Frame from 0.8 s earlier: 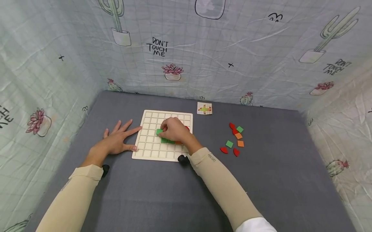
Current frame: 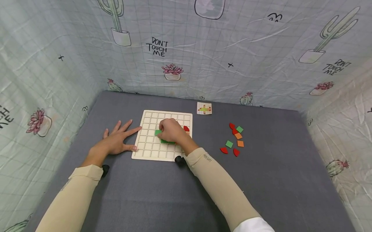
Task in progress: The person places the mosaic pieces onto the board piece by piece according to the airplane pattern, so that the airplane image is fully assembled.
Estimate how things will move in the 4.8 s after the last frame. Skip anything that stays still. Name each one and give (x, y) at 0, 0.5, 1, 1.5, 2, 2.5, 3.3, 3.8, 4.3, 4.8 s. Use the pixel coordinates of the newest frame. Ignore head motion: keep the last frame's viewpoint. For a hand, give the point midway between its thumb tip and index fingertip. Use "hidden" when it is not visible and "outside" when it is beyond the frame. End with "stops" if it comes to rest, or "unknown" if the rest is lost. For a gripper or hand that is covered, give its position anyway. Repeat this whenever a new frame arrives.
green square tile: (230, 144) (230, 144) (230, 144) (230, 143) (228, 144) (220, 144) (204, 143) (195, 143) (186, 142) (176, 141)
right hand: (158, 134) (166, 132) (205, 138) (228, 146) (228, 147) (220, 146) (204, 146) (194, 145) (186, 144) (176, 143)

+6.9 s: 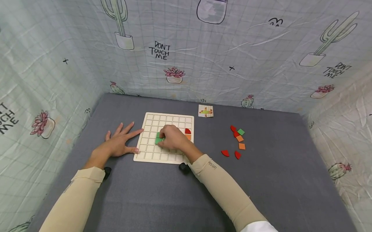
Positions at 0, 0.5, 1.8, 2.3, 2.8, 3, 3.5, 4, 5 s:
green square tile: (241, 131) (241, 131) (241, 131) (241, 131) (241, 132) (241, 131) (237, 131) (228, 130) (206, 133)
right hand: (158, 142) (160, 140) (244, 123) (243, 130) (242, 132) (241, 133) (238, 133) (229, 133) (207, 136)

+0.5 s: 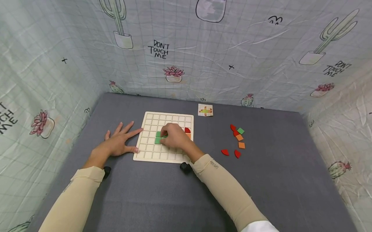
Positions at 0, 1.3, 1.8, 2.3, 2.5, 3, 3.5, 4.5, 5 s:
green square tile: (241, 131) (241, 131) (241, 131) (240, 131) (240, 130) (237, 130) (228, 129) (206, 132) (197, 134)
right hand: (160, 139) (243, 122) (243, 129) (241, 131) (241, 132) (238, 132) (228, 132) (207, 135) (197, 137)

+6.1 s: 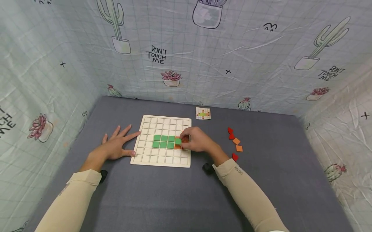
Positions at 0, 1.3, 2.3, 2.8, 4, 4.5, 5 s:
green square tile: (178, 141) (156, 144) (152, 144) (150, 143) stops
right hand: (179, 143) (158, 146) (153, 146) (151, 144) (149, 145) (148, 144) (155, 140)

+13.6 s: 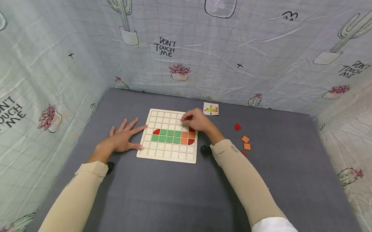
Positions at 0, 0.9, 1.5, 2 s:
right hand: (181, 122) (233, 120) (237, 126) (236, 129)

